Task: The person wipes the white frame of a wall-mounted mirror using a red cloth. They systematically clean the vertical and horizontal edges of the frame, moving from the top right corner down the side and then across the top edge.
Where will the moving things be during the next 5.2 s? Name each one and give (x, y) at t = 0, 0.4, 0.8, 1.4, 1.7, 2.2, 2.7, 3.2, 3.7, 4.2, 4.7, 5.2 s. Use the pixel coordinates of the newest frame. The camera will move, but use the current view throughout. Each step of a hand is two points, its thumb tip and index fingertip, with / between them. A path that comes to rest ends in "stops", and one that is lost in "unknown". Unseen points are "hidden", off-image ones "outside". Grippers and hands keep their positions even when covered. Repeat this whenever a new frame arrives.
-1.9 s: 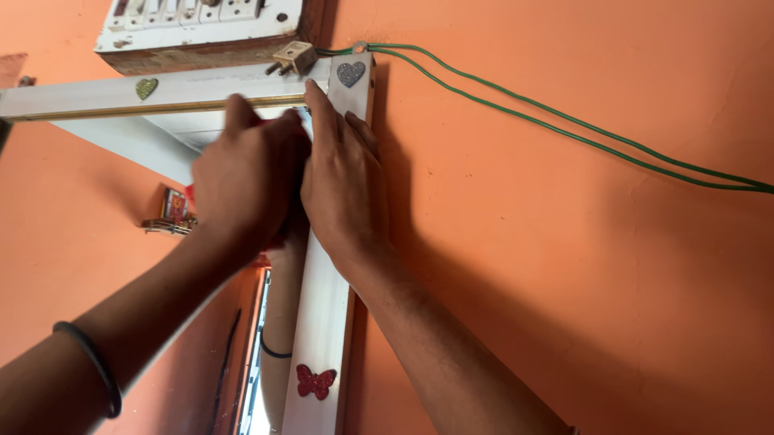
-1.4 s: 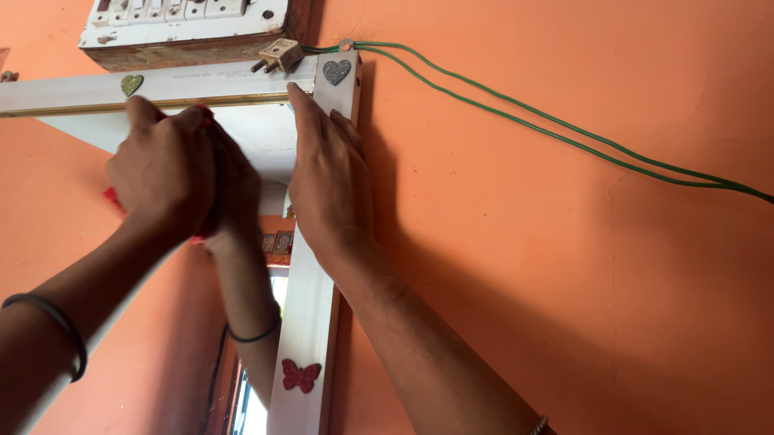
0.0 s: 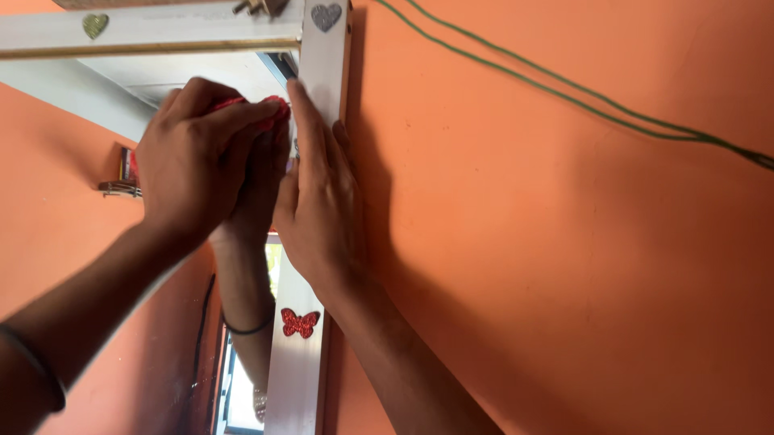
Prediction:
red cloth: (236, 106) (232, 177) (243, 128) (216, 153) (217, 134) (224, 124) (214, 181) (134, 123) (202, 96) (152, 140) (132, 62) (227, 97)
left hand: (261, 119)/(268, 110) (222, 191)/(249, 175) (254, 114)/(247, 126) (248, 143)/(258, 139) (255, 156)/(257, 157) (241, 145)/(257, 138) (242, 203)/(260, 184) (174, 136)/(181, 103) (245, 116)/(249, 100) (182, 144)/(181, 130) (177, 73)/(183, 53) (260, 127)/(264, 103)
right hand: (297, 165)/(299, 89) (291, 153)/(287, 84) (288, 150)/(283, 81) (286, 154)/(280, 89) (287, 157)/(280, 91) (299, 163)/(297, 85) (281, 161)/(277, 89) (280, 162)/(261, 97) (272, 160)/(259, 80) (267, 148)/(239, 77) (280, 124)/(253, 47) (296, 134)/(256, 41)

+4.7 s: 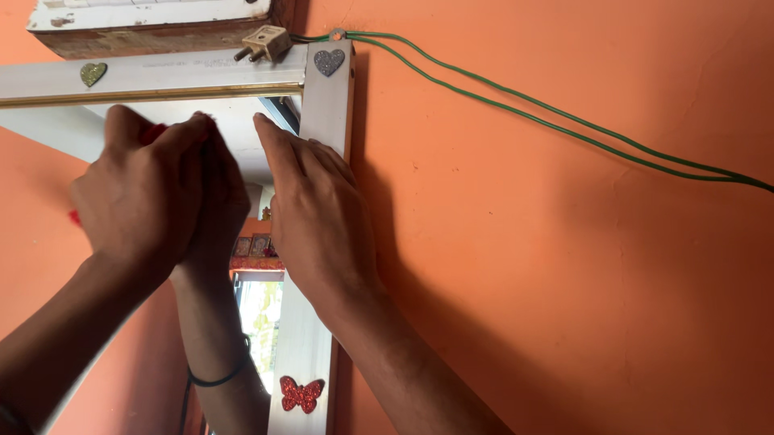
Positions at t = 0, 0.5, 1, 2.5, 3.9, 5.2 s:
red cloth: (157, 133) (243, 160) (125, 183) (144, 141) (236, 197) (200, 209)
left hand: (198, 141)/(203, 122) (272, 186)/(276, 164) (172, 183)/(174, 165) (190, 140)/(190, 132) (266, 216)/(284, 181) (236, 220)/(243, 204)
right hand: (291, 185)/(269, 120) (306, 193)/(272, 114) (300, 182)/(271, 116) (289, 170)/(275, 115) (306, 182)/(306, 107) (307, 248)/(295, 198)

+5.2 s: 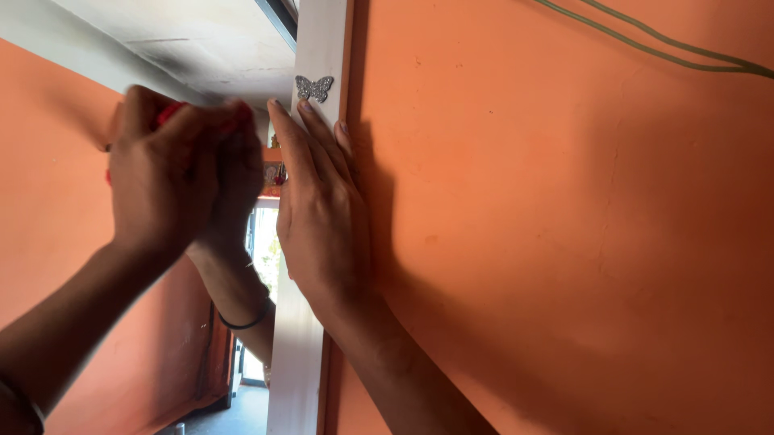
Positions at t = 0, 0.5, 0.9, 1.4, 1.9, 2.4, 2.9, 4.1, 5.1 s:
red cloth: (172, 115) (217, 187) (154, 109) (195, 129) (175, 114) (140, 66) (203, 120) (102, 16) (206, 180)
left hand: (217, 131)/(223, 111) (257, 208)/(251, 183) (216, 118)/(218, 98) (238, 157)/(252, 134) (220, 127)/(229, 117) (190, 83)/(204, 56) (226, 141)/(234, 113) (154, 20)/(157, 10) (224, 58)/(231, 53)
right hand: (300, 164)/(281, 101) (282, 145)/(275, 83) (275, 144)/(246, 71) (280, 144)/(249, 82) (275, 141)/(244, 74) (241, 167)/(229, 64) (246, 142)/(236, 56) (276, 95)/(256, 23) (276, 71)/(256, 17)

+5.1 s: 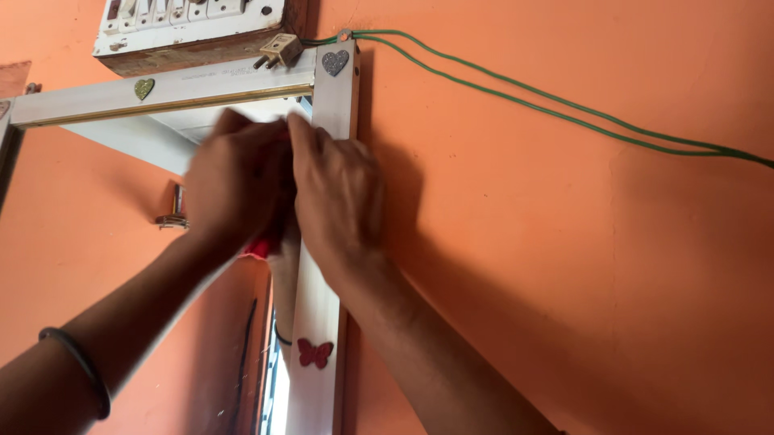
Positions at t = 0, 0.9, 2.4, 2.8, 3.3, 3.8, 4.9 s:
red cloth: (256, 247) (242, 220) (202, 255) (248, 212) (139, 157) (253, 188) (287, 154)
left hand: (276, 150)/(281, 145) (268, 109)/(276, 94) (216, 163)/(227, 157) (240, 226)/(252, 217) (220, 112)/(230, 110) (280, 189)/(285, 170) (282, 155)/(284, 142)
right hand: (317, 158)/(302, 120) (292, 138)/(284, 96) (281, 232)/(273, 189) (286, 240)/(277, 182) (280, 229)/(282, 182) (294, 240)/(287, 188) (319, 225)/(311, 168)

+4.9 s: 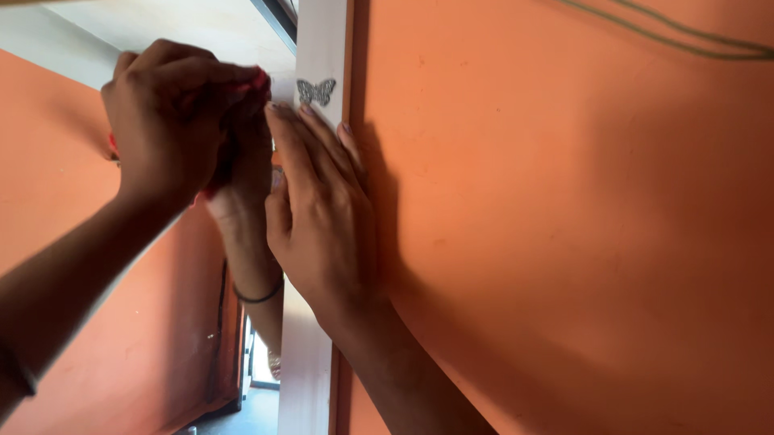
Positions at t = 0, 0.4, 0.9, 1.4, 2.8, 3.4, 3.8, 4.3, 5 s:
red cloth: (248, 87) (249, 215) (153, 171) (255, 165) (229, 282) (114, 136) (217, 257) (108, 104) (171, 165)
left hand: (242, 88)/(242, 71) (230, 231)/(246, 211) (254, 121)/(270, 112) (250, 169)/(256, 156) (274, 287)/(278, 246) (170, 152)/(182, 123) (258, 283)/(273, 236) (164, 113)/(176, 89) (225, 194)/(230, 144)
right hand: (291, 176)/(278, 104) (299, 176)/(280, 118) (298, 174)/(288, 111) (298, 175)/(279, 105) (288, 182)/(258, 131) (274, 178)/(249, 136) (274, 183)/(252, 138) (281, 181)/(254, 140) (286, 183)/(258, 143)

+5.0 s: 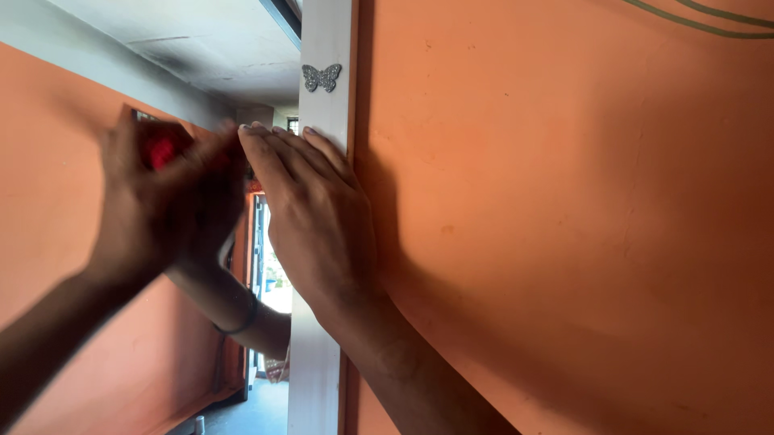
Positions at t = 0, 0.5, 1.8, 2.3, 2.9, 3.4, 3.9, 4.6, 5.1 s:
red cloth: (162, 150) (189, 201) (247, 151) (235, 305) (238, 226) (222, 299) (213, 305) (162, 195) (165, 214)
left hand: (221, 179)/(223, 127) (226, 225)/(234, 175) (272, 170)/(293, 137) (255, 312)/(270, 287) (261, 249)/(273, 233) (200, 278)/(216, 244) (244, 323)/(249, 285) (215, 211)/(221, 186) (200, 237)/(212, 194)
right hand: (283, 167)/(251, 124) (271, 164)/(244, 127) (309, 230)/(296, 169) (299, 228)/(285, 174) (296, 229)/(285, 175) (255, 231)/(231, 162) (250, 254)/(248, 169) (253, 233)/(245, 175) (277, 244)/(250, 193)

